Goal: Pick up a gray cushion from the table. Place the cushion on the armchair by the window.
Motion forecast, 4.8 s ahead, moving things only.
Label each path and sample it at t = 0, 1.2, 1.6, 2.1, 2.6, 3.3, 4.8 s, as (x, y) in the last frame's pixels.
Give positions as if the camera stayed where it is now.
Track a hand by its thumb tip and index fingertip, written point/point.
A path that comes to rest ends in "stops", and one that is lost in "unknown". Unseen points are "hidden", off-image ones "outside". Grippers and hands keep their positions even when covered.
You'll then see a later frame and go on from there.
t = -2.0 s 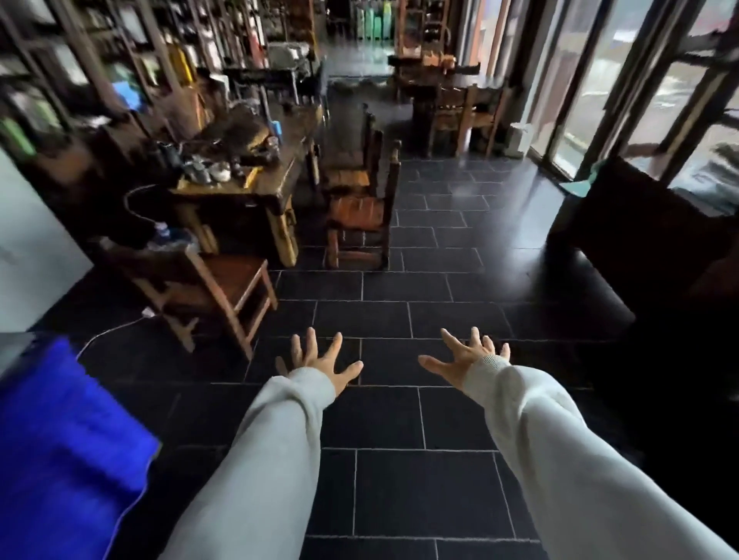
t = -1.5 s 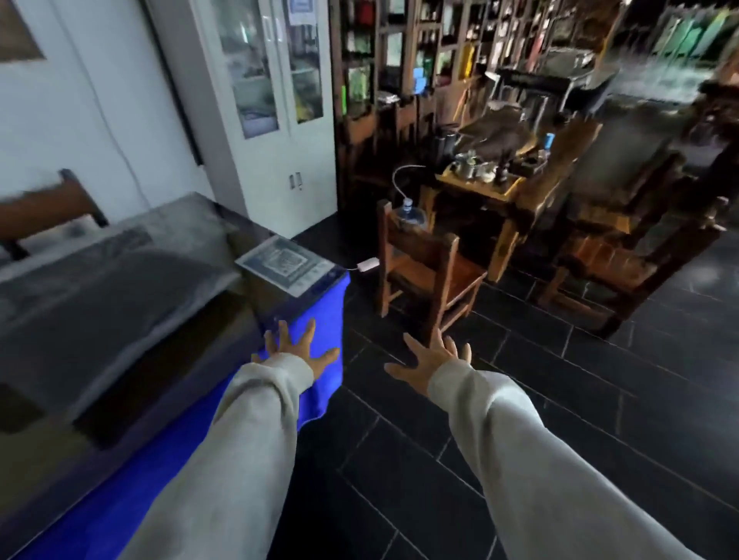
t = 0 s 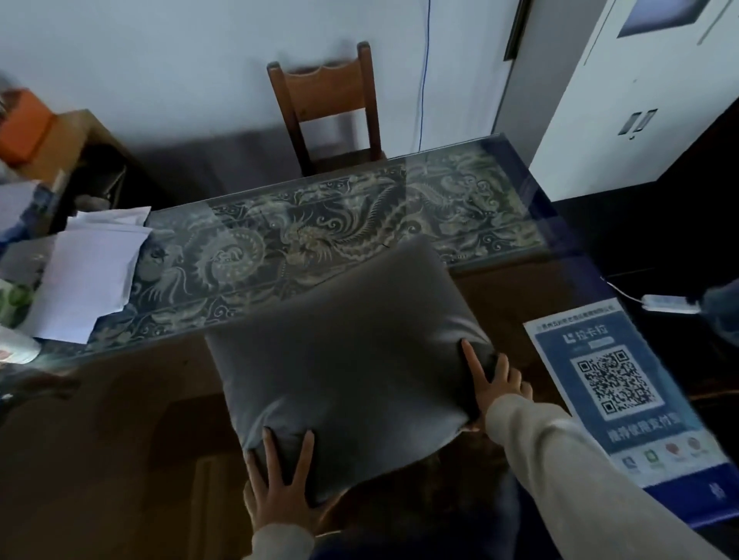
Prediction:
large gray cushion: (352, 367) outside hidden hidden hidden hidden hidden
left hand: (351, 494)/(307, 426) outside outside unknown
right hand: (461, 425)/(466, 339) outside unknown

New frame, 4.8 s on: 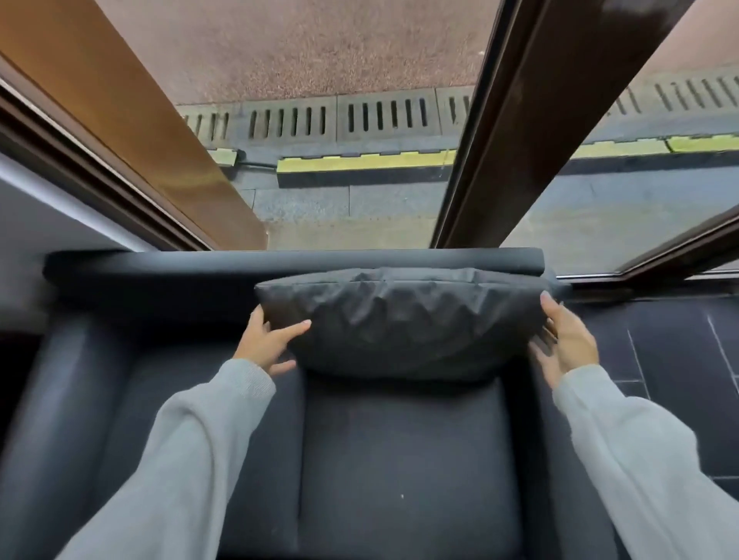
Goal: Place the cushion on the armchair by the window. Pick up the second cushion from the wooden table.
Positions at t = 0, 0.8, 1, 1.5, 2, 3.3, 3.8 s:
large gray cushion: (404, 323) (415, 313) (397, 306) stops
left hand: (309, 321)/(284, 301) (344, 321)/(305, 295) (375, 340)/(341, 283) outside unknown
right hand: (535, 296)/(532, 300) (520, 301)/(533, 304) (470, 337)/(516, 303) outside unknown

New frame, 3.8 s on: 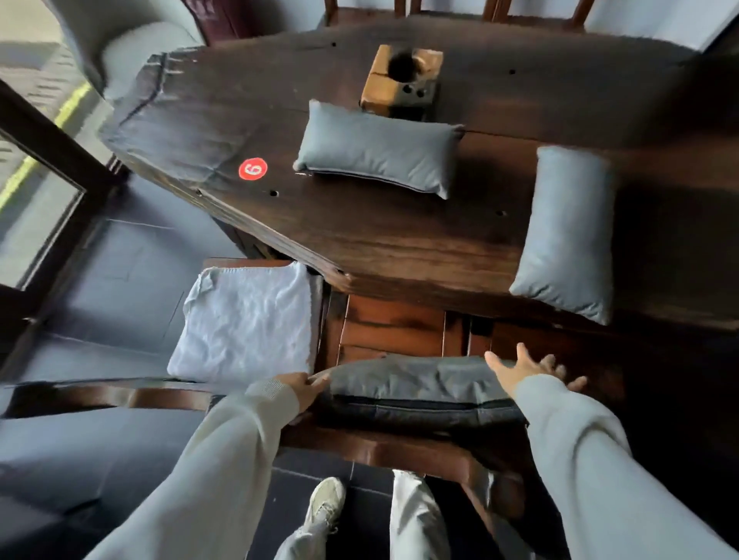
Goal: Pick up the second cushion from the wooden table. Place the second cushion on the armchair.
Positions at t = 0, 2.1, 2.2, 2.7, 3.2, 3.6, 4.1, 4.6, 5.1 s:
large gray cushion: (416, 390) hidden hidden hidden hidden hidden outside outside outside

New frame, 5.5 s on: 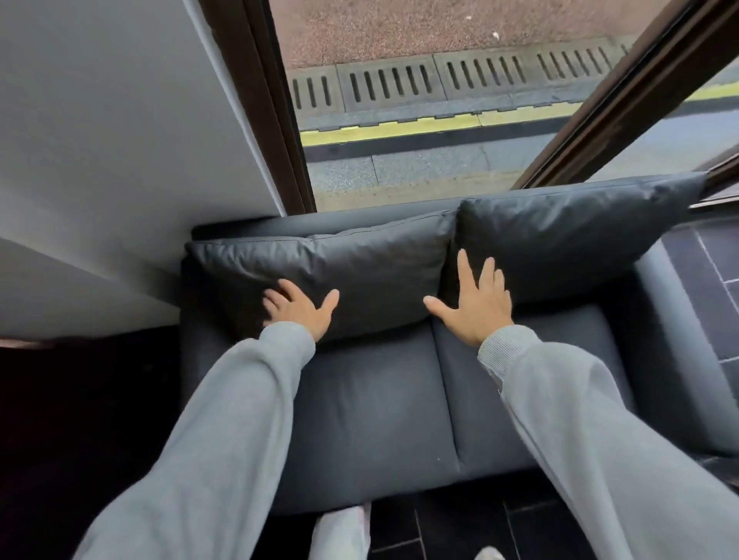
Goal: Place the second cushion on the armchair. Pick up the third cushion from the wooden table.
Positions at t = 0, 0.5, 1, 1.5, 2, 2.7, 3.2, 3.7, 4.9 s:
left hand: (331, 291)/(279, 280) outside unknown
right hand: (427, 294)/(466, 249) outside unknown

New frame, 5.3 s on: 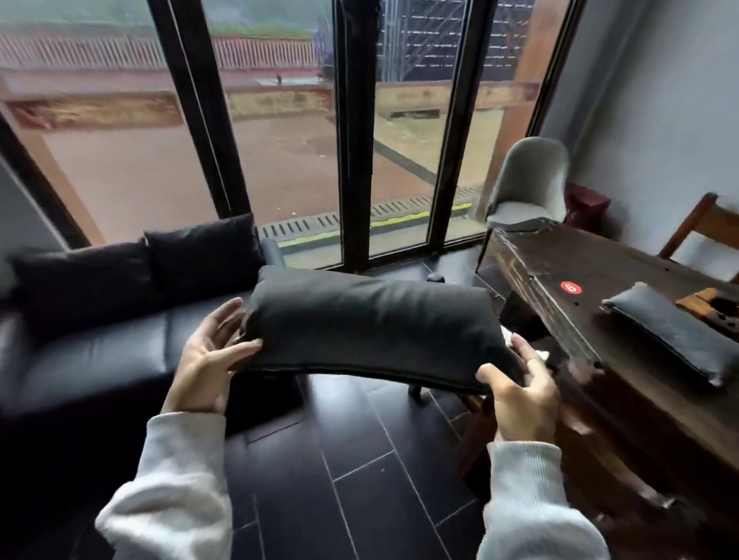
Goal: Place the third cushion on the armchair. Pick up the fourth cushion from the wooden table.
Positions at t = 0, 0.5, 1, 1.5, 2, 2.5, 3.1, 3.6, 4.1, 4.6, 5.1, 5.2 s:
small oblong gray cushion: (375, 329) (138, 343) outside outside outside (18, 344) (23, 346) hidden hidden hidden hidden hidden
left hand: (258, 348)/(246, 302) outside outside outside outside outside outside (41, 248)/(23, 239) (205, 187)/(209, 170) (359, 213)/(372, 194) (496, 264)/(511, 247) (521, 267)/(534, 252)
right hand: (476, 373)/(497, 334) (227, 344)/(261, 318) (64, 244)/(108, 238) (21, 242)/(32, 237) outside/(10, 264) (13, 314)/(22, 312) (19, 308)/(44, 306) (51, 230)/(77, 223) (225, 190)/(257, 182) (376, 221)/(412, 218) (514, 282)/(557, 289) (542, 287)/(586, 297)

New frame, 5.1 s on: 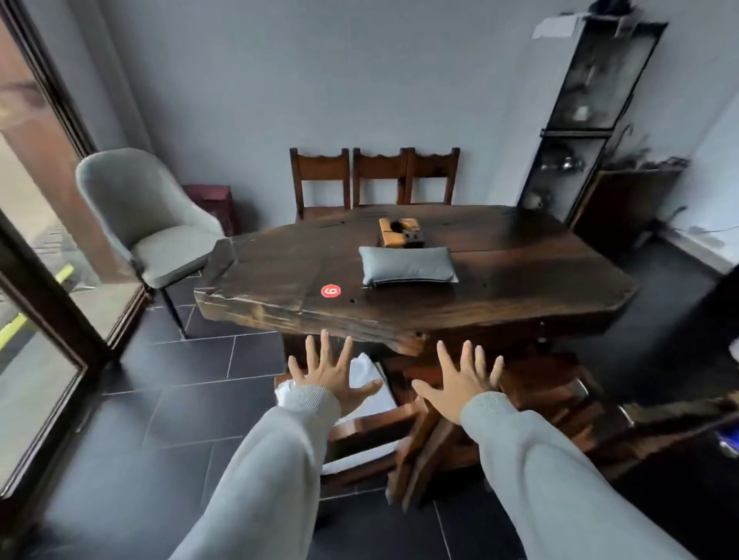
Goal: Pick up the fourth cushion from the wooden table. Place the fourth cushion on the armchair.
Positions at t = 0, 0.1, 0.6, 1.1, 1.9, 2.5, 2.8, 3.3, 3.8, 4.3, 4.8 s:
small oblong gray cushion: (406, 266) (406, 266) (406, 266) (406, 266) (408, 267) (417, 236) (406, 225) outside hidden hidden hidden
left hand: (379, 378)/(347, 335) (389, 350)/(360, 315) (432, 307)/(402, 292) (420, 290)/(393, 284) (379, 262)/(369, 272) (382, 219)/(367, 244) (369, 215)/(349, 253) unknown
right hand: (417, 376)/(442, 340) (430, 350)/(455, 321) (479, 304)/(493, 292) (472, 281)/(481, 278) (434, 260)/(446, 268) (450, 221)/(458, 240) (444, 192)/(436, 210) (371, 414)/(364, 405) unknown

